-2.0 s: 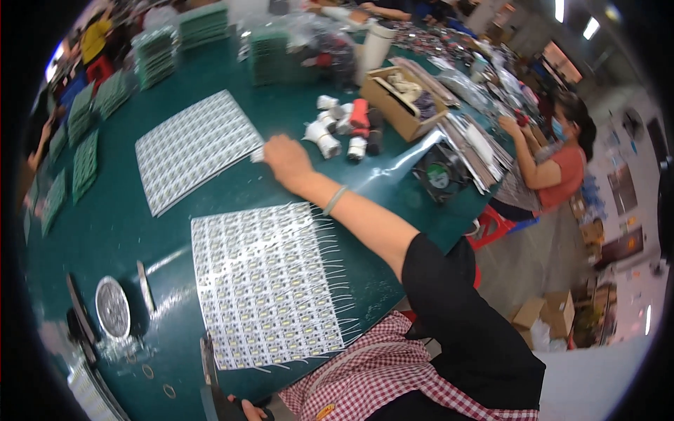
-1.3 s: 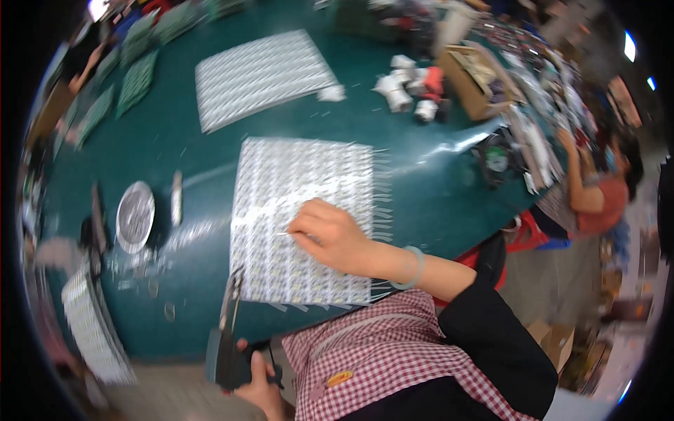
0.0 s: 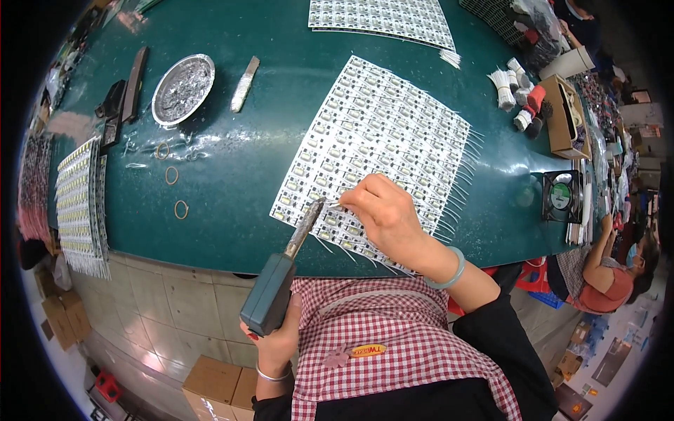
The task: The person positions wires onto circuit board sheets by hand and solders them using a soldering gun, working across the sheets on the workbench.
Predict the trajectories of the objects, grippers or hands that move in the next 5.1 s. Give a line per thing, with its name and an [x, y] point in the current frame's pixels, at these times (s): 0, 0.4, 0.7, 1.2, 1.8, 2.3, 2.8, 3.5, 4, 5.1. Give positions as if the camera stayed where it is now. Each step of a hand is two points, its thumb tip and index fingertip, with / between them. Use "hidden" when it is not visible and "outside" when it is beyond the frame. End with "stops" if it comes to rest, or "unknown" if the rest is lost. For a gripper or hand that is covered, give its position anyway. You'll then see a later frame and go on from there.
dark green soldering gun: [273, 284] [275, 284] [270, 288] [264, 288] [270, 288] [272, 288] [272, 287] [262, 290] [262, 297] [264, 300]
small bunch of short white wires: [335, 202] [335, 203] [335, 203] [345, 211] [331, 212] stops
left hand: [292, 298]/[279, 284] [295, 298]/[284, 288] [289, 300]/[277, 289] [285, 300]/[269, 282] [287, 302]/[274, 285] [291, 300]/[280, 290] [290, 300]/[280, 289] [283, 304]/[269, 288] [280, 310]/[266, 294] [281, 312]/[268, 299]
right hand: [352, 206]/[346, 203] [352, 207]/[345, 203] [349, 206]/[346, 200] [357, 216]/[356, 211] [343, 221]/[341, 215] [342, 218]/[340, 212] [342, 217]/[340, 212] [343, 218]/[340, 214] [342, 224]/[340, 218] [345, 224]/[342, 218]

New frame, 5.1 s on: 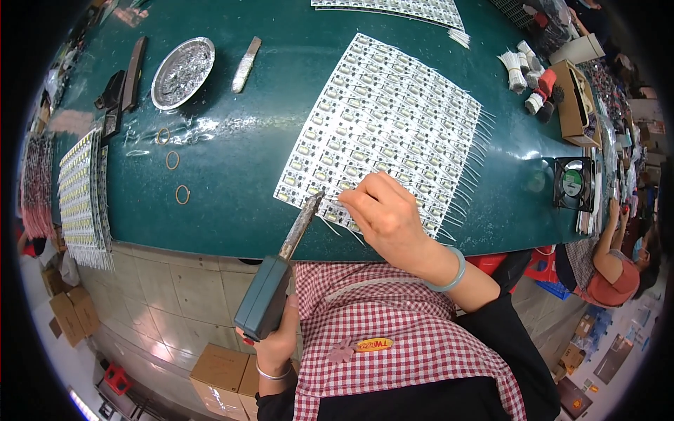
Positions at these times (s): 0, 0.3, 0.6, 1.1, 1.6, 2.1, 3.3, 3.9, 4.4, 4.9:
dark green soldering gun: [269, 287] [272, 284] [267, 285] [262, 288] [268, 288] [272, 286] [260, 292] [111, 203] [230, 284] [268, 297]
small bunch of short white wires: [335, 198] [335, 198] [336, 198] [337, 211] [329, 207] [330, 207] [330, 208] [337, 217] [325, 213] [327, 213]
left hand: [286, 300]/[273, 286] [288, 298]/[277, 284] [287, 299]/[274, 285] [284, 300]/[267, 282] [287, 301]/[272, 285] [288, 299]/[277, 287] [284, 302]/[271, 291] [153, 198]/[135, 187] [263, 295]/[239, 272] [286, 310]/[273, 297]
right hand: [352, 206]/[349, 199] [348, 204]/[346, 198] [348, 205]/[346, 199] [350, 217]/[348, 213] [344, 213]/[340, 209] [344, 213]/[340, 209] [343, 212]/[341, 210] [350, 220]/[350, 218] [337, 216]/[338, 214] [340, 214]/[339, 213]

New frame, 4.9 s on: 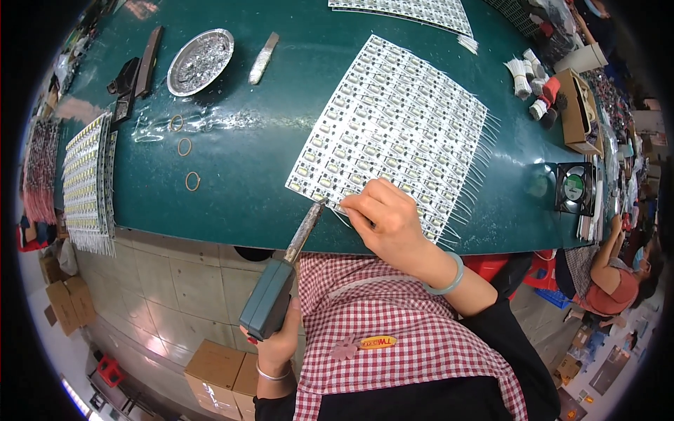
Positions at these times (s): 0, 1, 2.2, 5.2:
dark green soldering gun: [272, 289] [271, 292] [253, 287] [253, 288]
small bunch of short white wires: [337, 205] [338, 204] [317, 199] [307, 198]
left hand: [290, 303]/[277, 289] [288, 304]/[276, 290] [276, 299]/[255, 280] [276, 297]/[259, 283]
right hand: [349, 207]/[349, 206] [349, 208]/[349, 205] [332, 204]/[335, 201] [321, 203]/[322, 205]

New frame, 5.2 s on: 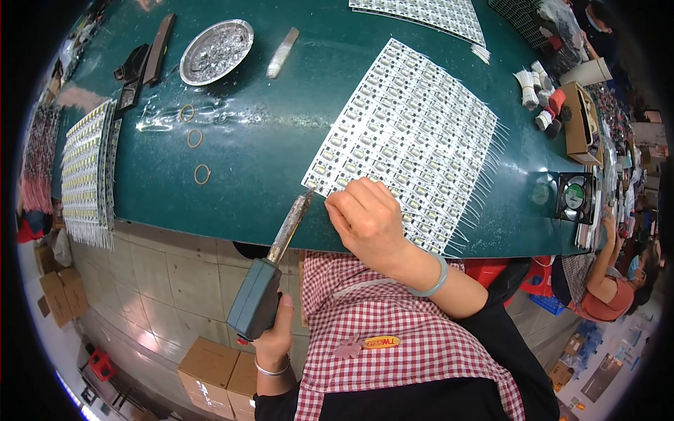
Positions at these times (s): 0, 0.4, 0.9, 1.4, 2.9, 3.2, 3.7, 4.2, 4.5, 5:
dark green soldering gun: [259, 288] [226, 247] [144, 148] [189, 121] [301, 207] [307, 202] [302, 209] [297, 208] [287, 210] [290, 211]
small bunch of short white wires: hidden hidden [482, 53] [478, 54] [378, 112] [378, 112] [377, 110] [384, 111] [386, 115] [371, 117]
left hand: [282, 298]/[266, 283] [247, 263]/[221, 245] [182, 153]/[164, 142] [238, 135]/[210, 119] [320, 226]/[304, 206] [328, 222]/[315, 212] [324, 226]/[313, 220] [319, 228]/[304, 206] [310, 229]/[294, 206] [309, 230]/[294, 209]
right hand: [335, 204]/[336, 205] [337, 208]/[343, 210] [487, 82]/[489, 80] [478, 64]/[482, 61] [395, 130]/[386, 120] [396, 131]/[387, 120] [395, 131]/[386, 120] [401, 134]/[392, 122] [403, 141]/[397, 126] [385, 141]/[379, 129]

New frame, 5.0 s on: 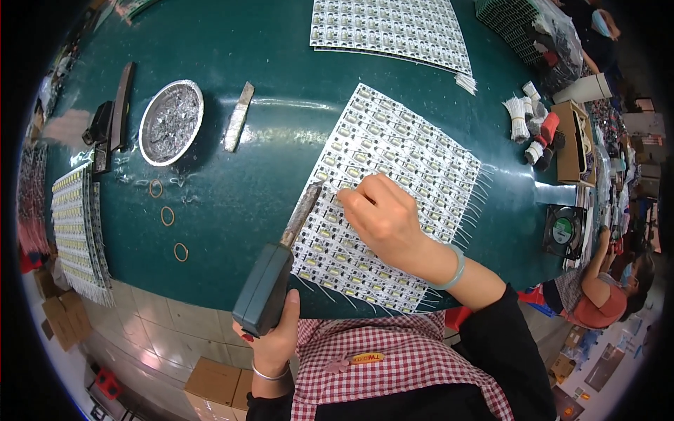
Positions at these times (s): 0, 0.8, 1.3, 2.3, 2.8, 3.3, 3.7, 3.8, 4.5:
left hand: [287, 294]/[271, 276] [295, 289]/[283, 278] [290, 292]/[277, 282] [286, 294]/[271, 280] [282, 295]/[266, 278] [284, 300]/[269, 283] [290, 298]/[277, 287] [293, 298]/[281, 292] [283, 303]/[268, 285]

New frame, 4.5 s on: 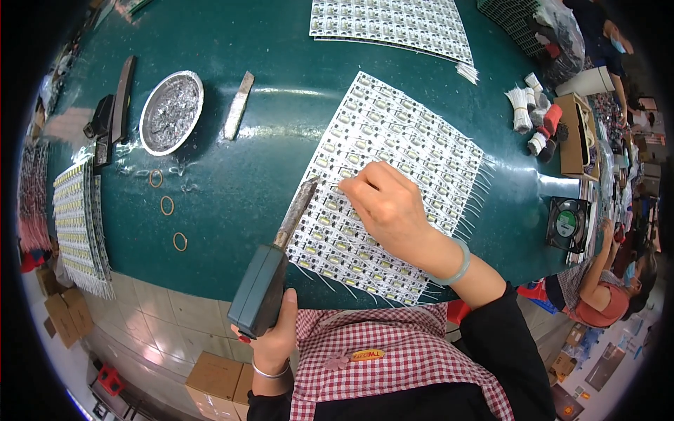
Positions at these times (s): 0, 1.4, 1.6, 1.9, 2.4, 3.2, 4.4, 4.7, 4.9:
small bunch of short white wires: [336, 184] [329, 192] [328, 192] [328, 192] stops
left hand: [283, 294]/[268, 275] [289, 290]/[276, 282] [282, 294]/[271, 283] [283, 294]/[267, 282] [277, 298]/[260, 280] [281, 300]/[267, 285] [283, 300]/[268, 284] [285, 298]/[272, 285] [285, 299]/[273, 288]
right hand: [359, 195]/[349, 188] [343, 202]/[340, 198] [343, 204]/[339, 199] [343, 200]/[340, 198] [344, 210]/[343, 206] [346, 204]/[338, 200] stops

